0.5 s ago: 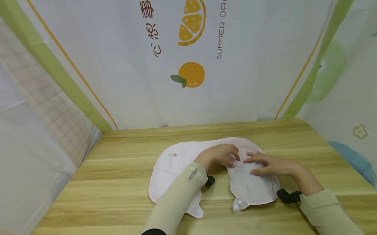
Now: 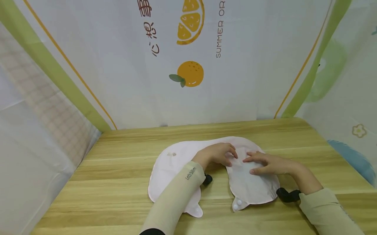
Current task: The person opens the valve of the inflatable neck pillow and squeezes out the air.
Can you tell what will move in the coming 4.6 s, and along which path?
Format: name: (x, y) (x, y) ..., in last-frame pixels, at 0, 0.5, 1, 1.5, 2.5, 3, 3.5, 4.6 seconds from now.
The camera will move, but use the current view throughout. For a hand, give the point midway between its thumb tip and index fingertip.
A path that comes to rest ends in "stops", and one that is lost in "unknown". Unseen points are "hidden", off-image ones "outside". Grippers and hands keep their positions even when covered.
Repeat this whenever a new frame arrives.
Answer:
left hand: (231, 162) (232, 156) (239, 155) (237, 157) (233, 157) (231, 157) (227, 155) (229, 154)

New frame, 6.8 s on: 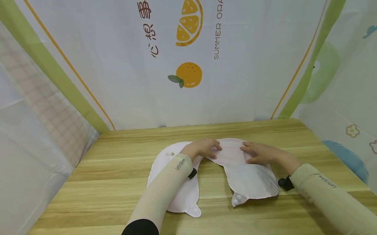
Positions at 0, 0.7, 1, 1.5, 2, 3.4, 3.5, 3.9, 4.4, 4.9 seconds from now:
left hand: (216, 154) (214, 152) (214, 152) (209, 154) (206, 155) (199, 156) (198, 156) (193, 156) (198, 155) (202, 161)
right hand: (241, 155) (240, 154) (232, 157) (231, 159) unknown

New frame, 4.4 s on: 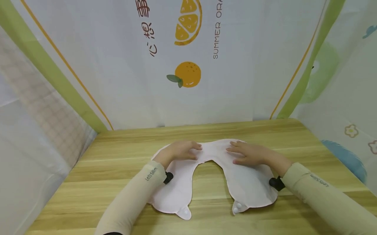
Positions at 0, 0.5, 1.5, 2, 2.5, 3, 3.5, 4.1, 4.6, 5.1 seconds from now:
left hand: (197, 155) (201, 161) (192, 161) (190, 160) (188, 160) (184, 159) (182, 159) (178, 158) (172, 158) (169, 158)
right hand: (228, 156) (222, 162) stops

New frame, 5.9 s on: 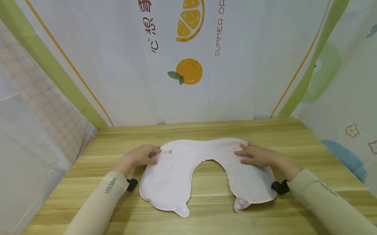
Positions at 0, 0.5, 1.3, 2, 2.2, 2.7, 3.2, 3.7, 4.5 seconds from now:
left hand: (156, 157) (146, 162) (150, 188) (153, 200) (153, 200) (154, 200) (154, 202) (153, 199) (161, 201)
right hand: (235, 157) (241, 154) (198, 165) (174, 192) (172, 198) (171, 204) (173, 198) (177, 186) (172, 184)

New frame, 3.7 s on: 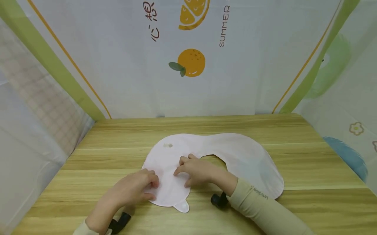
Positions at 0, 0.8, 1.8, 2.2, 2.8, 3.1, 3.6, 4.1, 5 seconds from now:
left hand: (153, 195) (161, 197) (155, 192) (150, 187) (156, 186) (157, 187) (157, 188) (155, 184) (157, 184)
right hand: (177, 182) (172, 179) (177, 174) (177, 173) (173, 188) (174, 186) (171, 181) (170, 175) (171, 175)

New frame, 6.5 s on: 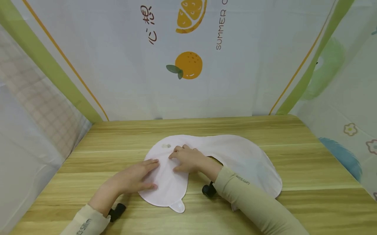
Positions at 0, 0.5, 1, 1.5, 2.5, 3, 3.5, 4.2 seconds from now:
left hand: (155, 175) (158, 173) (157, 171) (156, 171) (160, 164) (155, 164) (163, 148) (166, 150)

